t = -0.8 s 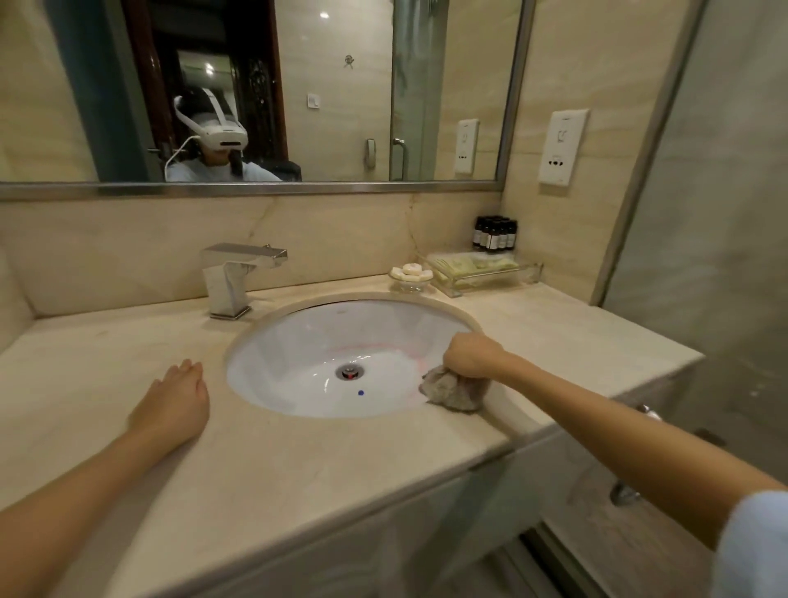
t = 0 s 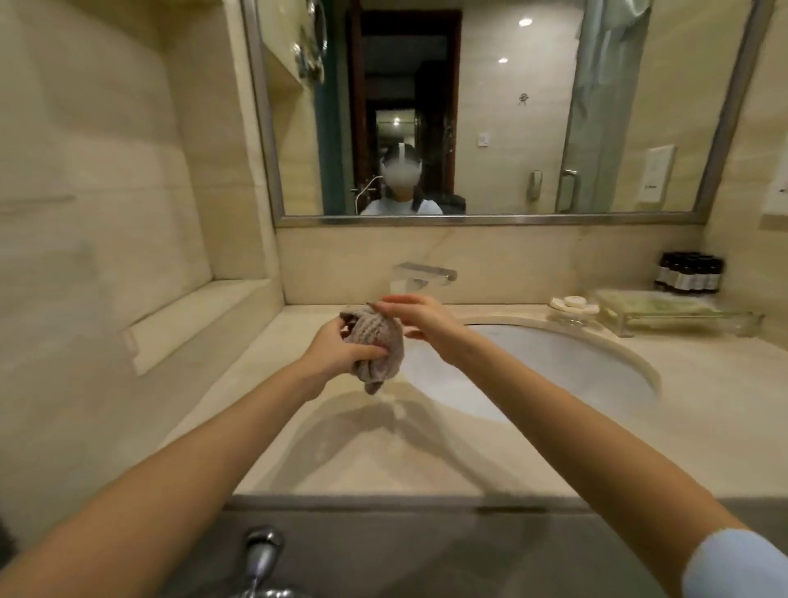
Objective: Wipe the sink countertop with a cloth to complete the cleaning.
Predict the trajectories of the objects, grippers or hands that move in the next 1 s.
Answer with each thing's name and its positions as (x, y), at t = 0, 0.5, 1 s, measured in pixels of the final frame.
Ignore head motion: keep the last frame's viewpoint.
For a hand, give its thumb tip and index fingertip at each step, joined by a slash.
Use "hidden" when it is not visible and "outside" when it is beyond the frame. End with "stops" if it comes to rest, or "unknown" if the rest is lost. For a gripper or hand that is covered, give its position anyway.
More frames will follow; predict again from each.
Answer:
gray cleaning cloth: (376, 345) (264, 318) (154, 317)
left hand: (386, 355)/(370, 324) (259, 322)/(211, 286) (200, 369)/(183, 331)
right hand: (374, 305)/(378, 302) (276, 320)/(268, 326) (160, 318)/(137, 309)

